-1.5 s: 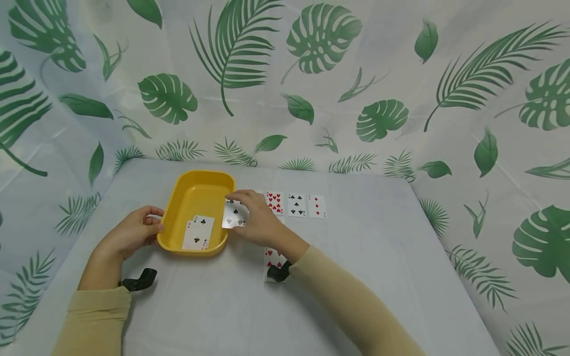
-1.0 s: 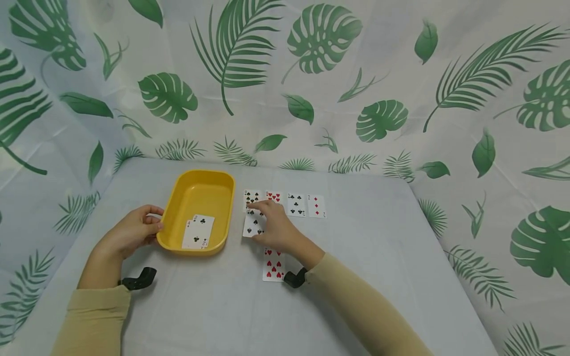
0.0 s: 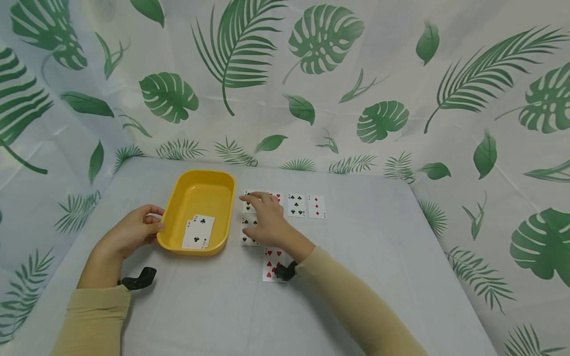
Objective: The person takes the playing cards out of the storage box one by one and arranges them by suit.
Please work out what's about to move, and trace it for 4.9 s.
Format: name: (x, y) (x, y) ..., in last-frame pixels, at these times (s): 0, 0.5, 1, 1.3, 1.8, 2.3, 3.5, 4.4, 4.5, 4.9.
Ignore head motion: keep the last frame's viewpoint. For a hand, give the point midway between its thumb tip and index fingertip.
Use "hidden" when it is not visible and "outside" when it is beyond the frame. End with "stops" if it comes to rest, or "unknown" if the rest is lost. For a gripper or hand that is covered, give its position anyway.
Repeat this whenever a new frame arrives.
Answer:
two of clubs card: (199, 231) (199, 231) (199, 231) (190, 232) (189, 234) (189, 234) (192, 223) (215, 217) (219, 216) (238, 219)
right hand: (250, 213) (213, 219) (196, 223) (195, 228) (200, 232) (196, 231) (195, 222) (217, 216) (220, 216) (239, 220)

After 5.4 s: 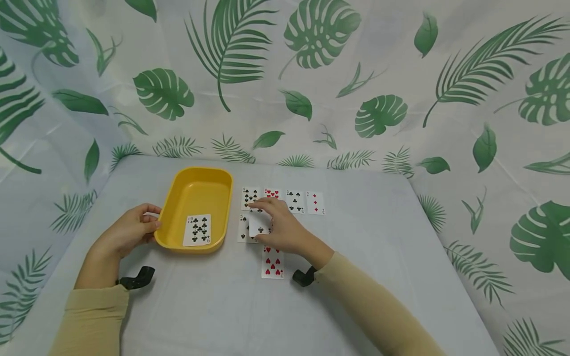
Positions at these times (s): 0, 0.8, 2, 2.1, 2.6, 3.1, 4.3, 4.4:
two of clubs card: (260, 223) (294, 226) stops
right hand: (262, 221) (296, 224) (294, 226) (291, 225) (255, 219) (207, 223) (199, 230) (199, 230)

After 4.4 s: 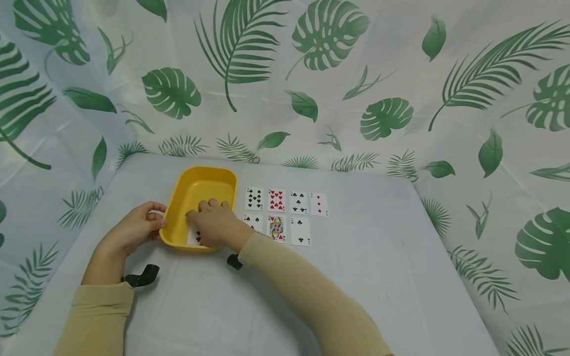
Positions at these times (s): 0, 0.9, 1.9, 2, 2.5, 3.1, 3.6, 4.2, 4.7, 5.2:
ten of clubs card: (193, 232) (195, 221) (236, 222) (243, 225) (272, 239) (295, 259) (301, 267) hidden hidden (297, 256)
right hand: (203, 229) (198, 220) (242, 219) (250, 222) (278, 235) (300, 255) (307, 261) (282, 242) (231, 227) (202, 221)

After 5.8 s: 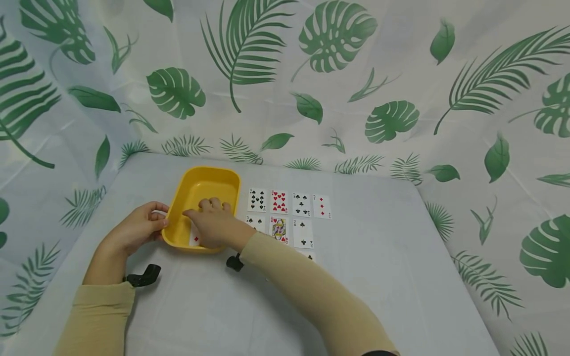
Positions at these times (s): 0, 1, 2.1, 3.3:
four of diamonds card: (195, 235) (194, 228) (236, 217) (319, 235)
right hand: (200, 227) (198, 226) (243, 216) (325, 232)

